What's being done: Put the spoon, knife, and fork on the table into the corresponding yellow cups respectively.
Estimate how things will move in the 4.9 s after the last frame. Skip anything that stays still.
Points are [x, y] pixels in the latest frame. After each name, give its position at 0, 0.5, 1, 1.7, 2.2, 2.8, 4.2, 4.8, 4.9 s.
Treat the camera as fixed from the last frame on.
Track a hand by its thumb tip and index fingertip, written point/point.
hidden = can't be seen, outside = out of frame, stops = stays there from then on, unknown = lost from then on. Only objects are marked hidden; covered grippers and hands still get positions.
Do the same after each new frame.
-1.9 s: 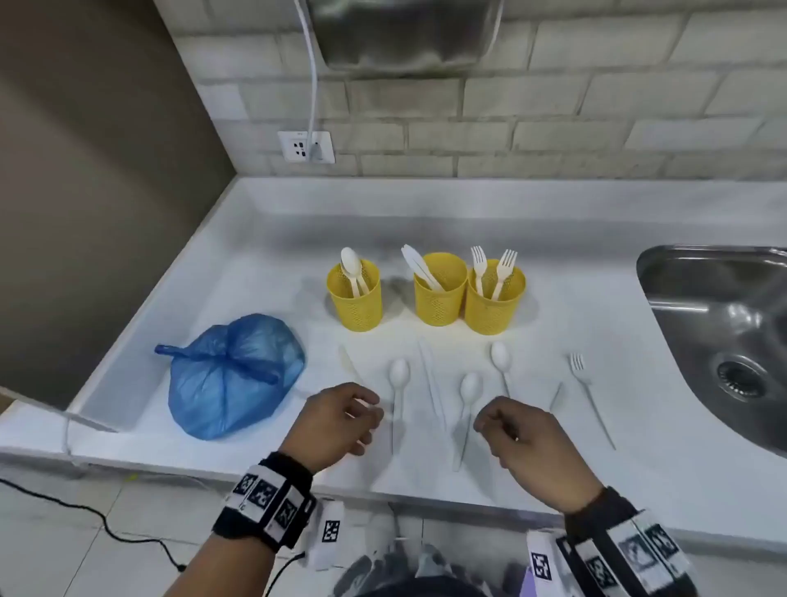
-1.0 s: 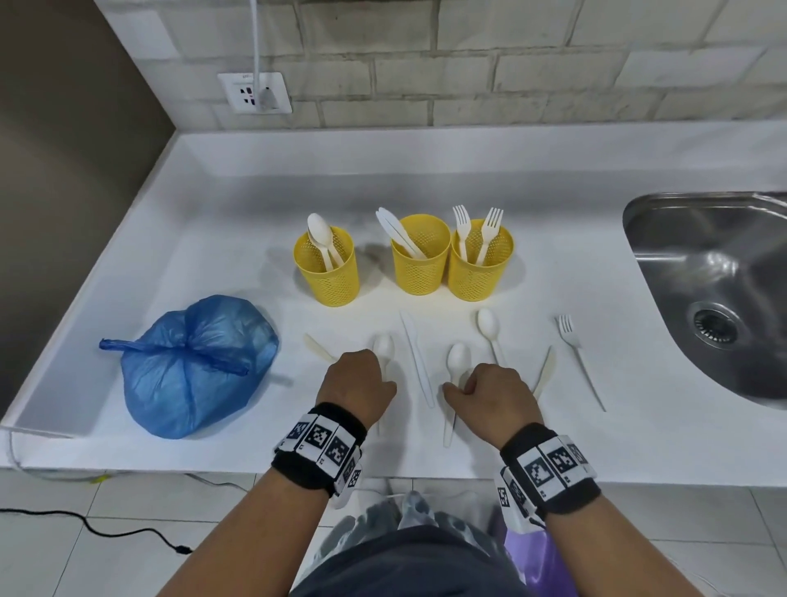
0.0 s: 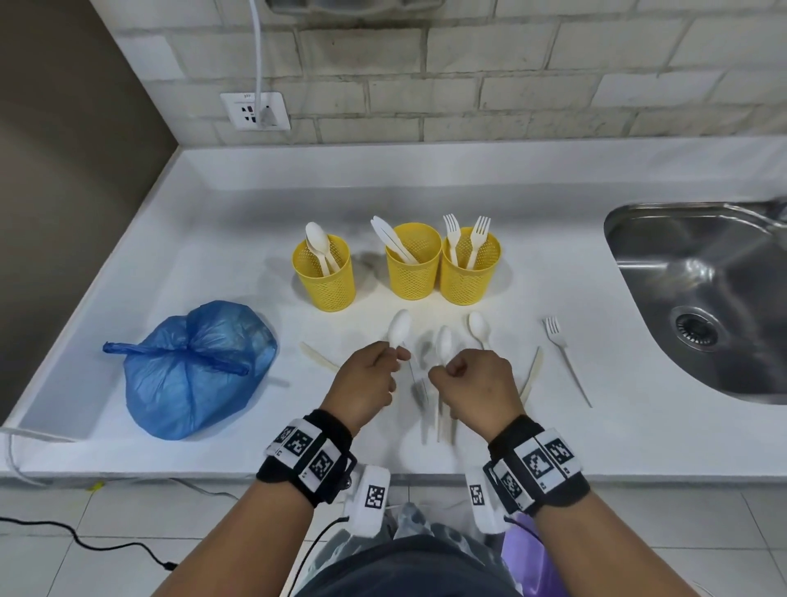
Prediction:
white plastic spoon: [396, 337] [419, 358] [402, 356] [406, 348] [405, 359] [317, 339] [355, 334] [374, 332] [377, 336]
white plastic spoon: [443, 364] [422, 355] hidden hidden hidden hidden hidden hidden hidden
white plastic spoon: [480, 331] [480, 331] [481, 330] [440, 349] hidden hidden hidden hidden hidden
cream plastic knife: [321, 358] [321, 358] [321, 358] [321, 358] [321, 358] [321, 358] [395, 367] [414, 362] [419, 362]
cream plastic knife: [531, 377] [531, 377] [531, 377] [531, 377] [531, 377] [535, 381] [415, 377] [416, 363] [421, 364]
left hand: [388, 352]/[407, 361] [410, 361]/[422, 378] [396, 345]/[419, 361] [400, 335]/[425, 352] [408, 342]/[424, 362] [334, 356]/[305, 355] [384, 366]/[356, 369] [409, 366]/[386, 377] [412, 368]/[389, 378]
right hand: [440, 372]/[454, 391] [420, 363]/[430, 380] [482, 342]/[495, 340] [440, 357]/[448, 344] [423, 369]/[414, 363] [516, 380]/[535, 395] [421, 369]/[422, 375] [416, 358]/[424, 360] [418, 358]/[427, 360]

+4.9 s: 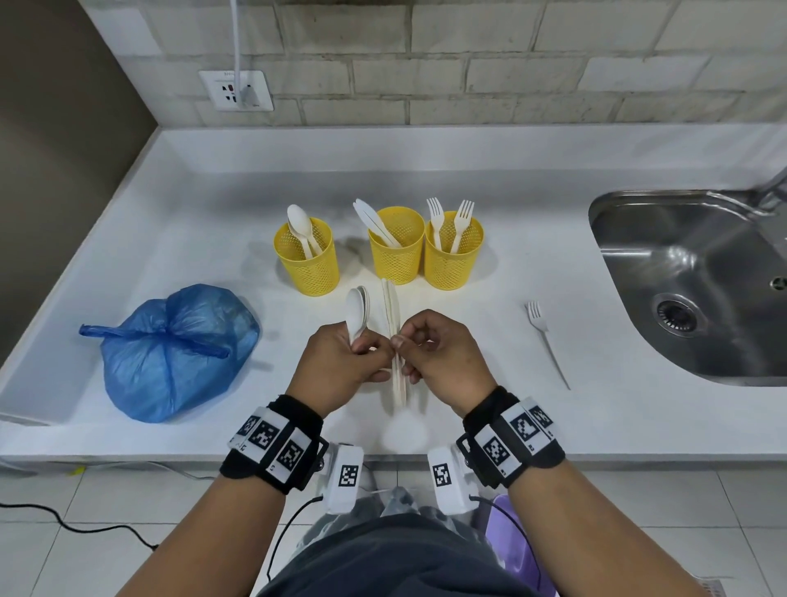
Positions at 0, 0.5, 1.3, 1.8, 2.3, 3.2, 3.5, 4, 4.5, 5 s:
white plastic spoon: [357, 318] [327, 316] [309, 311] [319, 276] [305, 260] [350, 262] [374, 277] [368, 275] [358, 268] [341, 269]
cream plastic knife: [395, 342] [366, 336] [334, 313] [331, 266] [295, 202] hidden hidden hidden hidden hidden
white plastic knife: hidden hidden [387, 317] [358, 275] [339, 251] [398, 249] [428, 269] [425, 267] [415, 257] [395, 257]
white plastic fork: [546, 342] [546, 342] [546, 342] [546, 342] [546, 342] [542, 327] [541, 322] [495, 302] [475, 190] [451, 226]
left hand: [391, 350]/[369, 360] [362, 350]/[335, 354] [351, 340]/[320, 348] [365, 304]/[361, 306] [350, 290]/[310, 291] [393, 299]/[349, 291] [417, 312]/[381, 309] [410, 307]/[375, 308] [402, 300]/[371, 302] [387, 298]/[350, 299]
right hand: [398, 341]/[407, 342] [399, 326]/[393, 332] [397, 351]/[411, 356] [372, 299]/[379, 293] [355, 284]/[362, 277] [505, 306]/[510, 303] [544, 339]/[561, 329] [496, 319]/[513, 318] [467, 189]/[476, 195] [442, 211]/[453, 186]

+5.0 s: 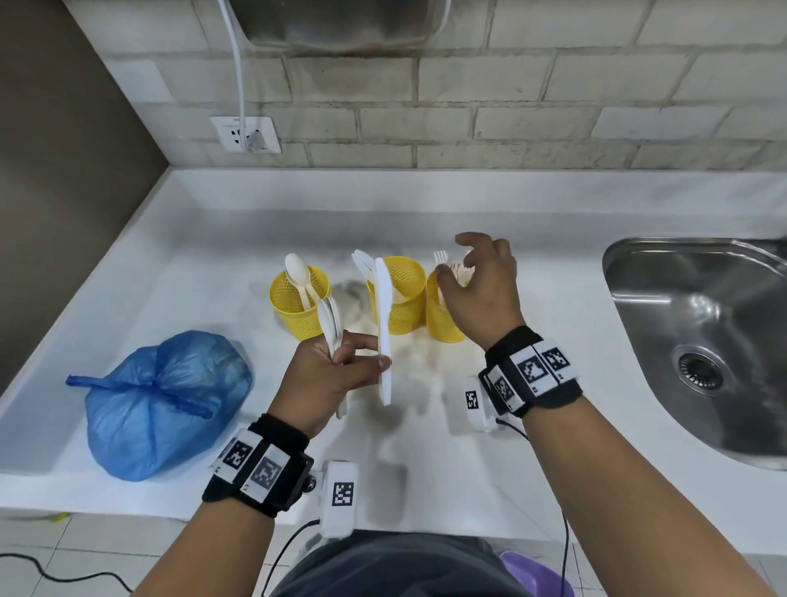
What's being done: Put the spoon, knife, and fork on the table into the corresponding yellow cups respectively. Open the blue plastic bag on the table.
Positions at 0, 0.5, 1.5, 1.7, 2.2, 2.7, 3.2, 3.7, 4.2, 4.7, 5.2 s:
white plastic spoon: [331, 332] [316, 322] [266, 300] [268, 299] [258, 291] [270, 243] hidden hidden hidden hidden hidden
cream plastic knife: hidden [364, 337] [306, 316] [305, 314] [375, 273] [400, 222] hidden hidden hidden hidden hidden
cream plastic knife: hidden hidden [314, 316] [314, 314] [384, 273] [407, 221] hidden hidden hidden hidden hidden
white plastic knife: [384, 331] [375, 323] [329, 325] [328, 325] [392, 287] [416, 231] [398, 268] stops
yellow cup of spoons: [301, 306] [301, 306] [301, 306] [301, 306] [301, 306] [301, 306] [301, 306] [312, 311] [319, 307] [313, 306] [311, 307]
yellow cup of knives: [400, 297] [400, 297] [400, 297] [400, 297] [400, 297] [400, 297] [400, 297] [392, 299] [383, 305] stops
left hand: [379, 363]/[338, 368] [367, 359]/[322, 355] [314, 341]/[257, 335] [315, 340]/[265, 338] [261, 286]/[273, 297] [273, 234]/[272, 239] [291, 261]/[271, 230] [305, 319]/[309, 307] [307, 305]/[312, 304] [302, 317]/[289, 313] [124, 411]/[106, 391]
right hand: [441, 269]/[454, 242] [367, 313]/[369, 320] [316, 317]/[314, 322] [315, 316]/[315, 322] [380, 276]/[379, 280] [400, 222]/[405, 233] [402, 251]/[413, 234] [400, 311]/[396, 302] [388, 312]/[385, 313] [371, 312]/[367, 302] [244, 398]/[243, 368]

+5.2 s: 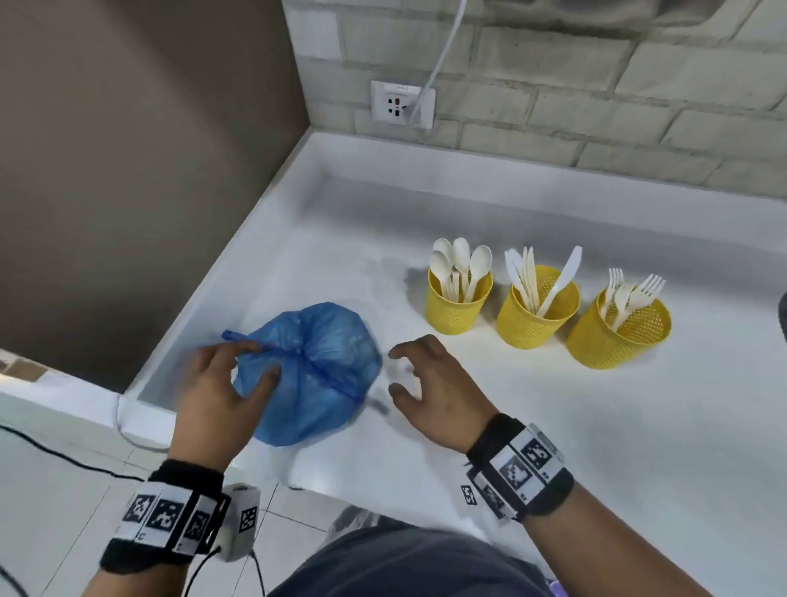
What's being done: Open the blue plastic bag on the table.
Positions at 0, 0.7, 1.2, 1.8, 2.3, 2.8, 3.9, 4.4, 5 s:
blue plastic bag: [309, 372] [306, 386] [463, 461] [621, 524] [654, 555] [654, 552] [680, 582] outside outside
left hand: [274, 375]/[260, 352] [302, 373]/[292, 364] [413, 420]/[397, 420] [511, 461]/[492, 428] [523, 430]/[523, 402] [511, 403]/[521, 402] [516, 383]/[528, 366] [456, 338]/[459, 326] [554, 402]/[530, 377]
right hand: [394, 388]/[391, 356] [355, 392]/[359, 335] [472, 457]/[473, 394] [613, 437]/[608, 406] [574, 441]/[561, 420] [601, 436]/[589, 438] [572, 489]/[561, 436] [678, 513]/[683, 538] [642, 509]/[637, 505]

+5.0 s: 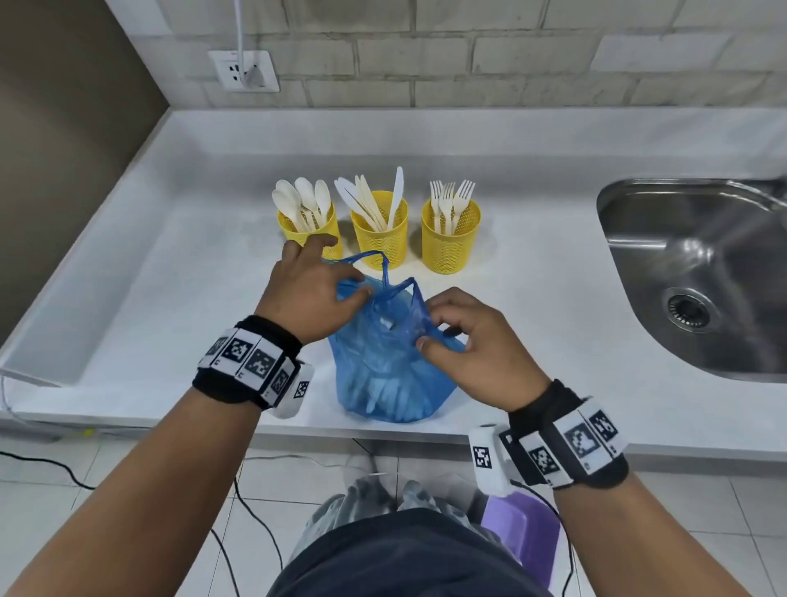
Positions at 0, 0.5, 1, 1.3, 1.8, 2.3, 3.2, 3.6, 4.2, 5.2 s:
blue plastic bag: [389, 350] [406, 343] [417, 333] [411, 336] [411, 324] [401, 311] [402, 333] [398, 335] [401, 330] [399, 328]
left hand: [369, 288]/[360, 278] [336, 260]/[320, 232] [298, 225]/[304, 245] [348, 269]/[301, 226] [322, 249]/[333, 254] [282, 250]/[292, 255] [342, 266]/[312, 303] [339, 286]/[342, 300] [335, 307]/[345, 290] [320, 289]/[339, 303]
right hand: [419, 343]/[421, 344] [482, 298]/[468, 318] [493, 259]/[519, 281] [489, 296]/[508, 285] [554, 249]/[525, 248] [511, 249]/[495, 247] [477, 271]/[492, 270] [455, 324]/[466, 336] [456, 295]/[471, 308] [485, 298]/[475, 283]

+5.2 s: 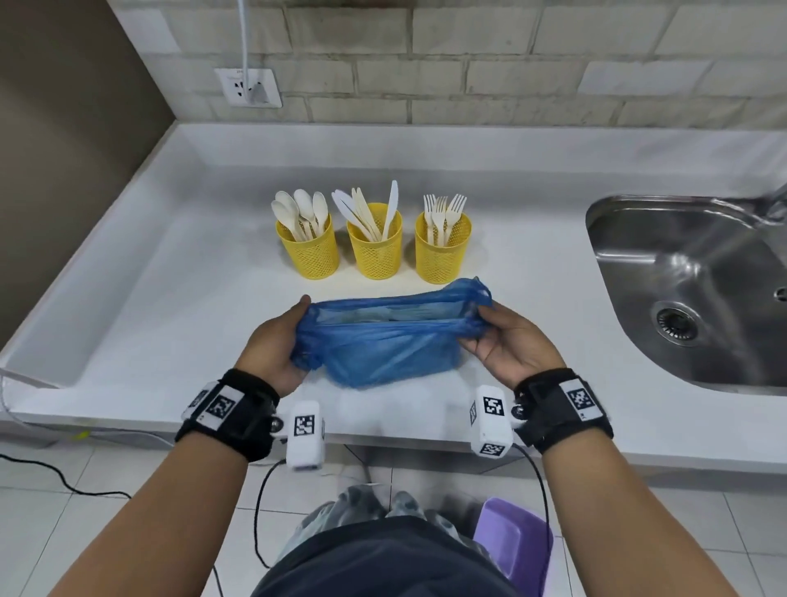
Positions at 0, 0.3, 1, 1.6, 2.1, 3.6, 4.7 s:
left hand: [315, 297]/[333, 311] [324, 306]/[337, 295] [315, 317]/[340, 325] [316, 299]/[329, 294] [333, 327]/[309, 329] [330, 291]/[337, 304] [349, 344]/[314, 343]
right hand: [473, 308]/[464, 293] [469, 309]/[450, 304] [466, 311]/[451, 309] [457, 299]/[450, 313] [452, 324]/[470, 337] [450, 291]/[451, 306] [457, 328]/[473, 354]

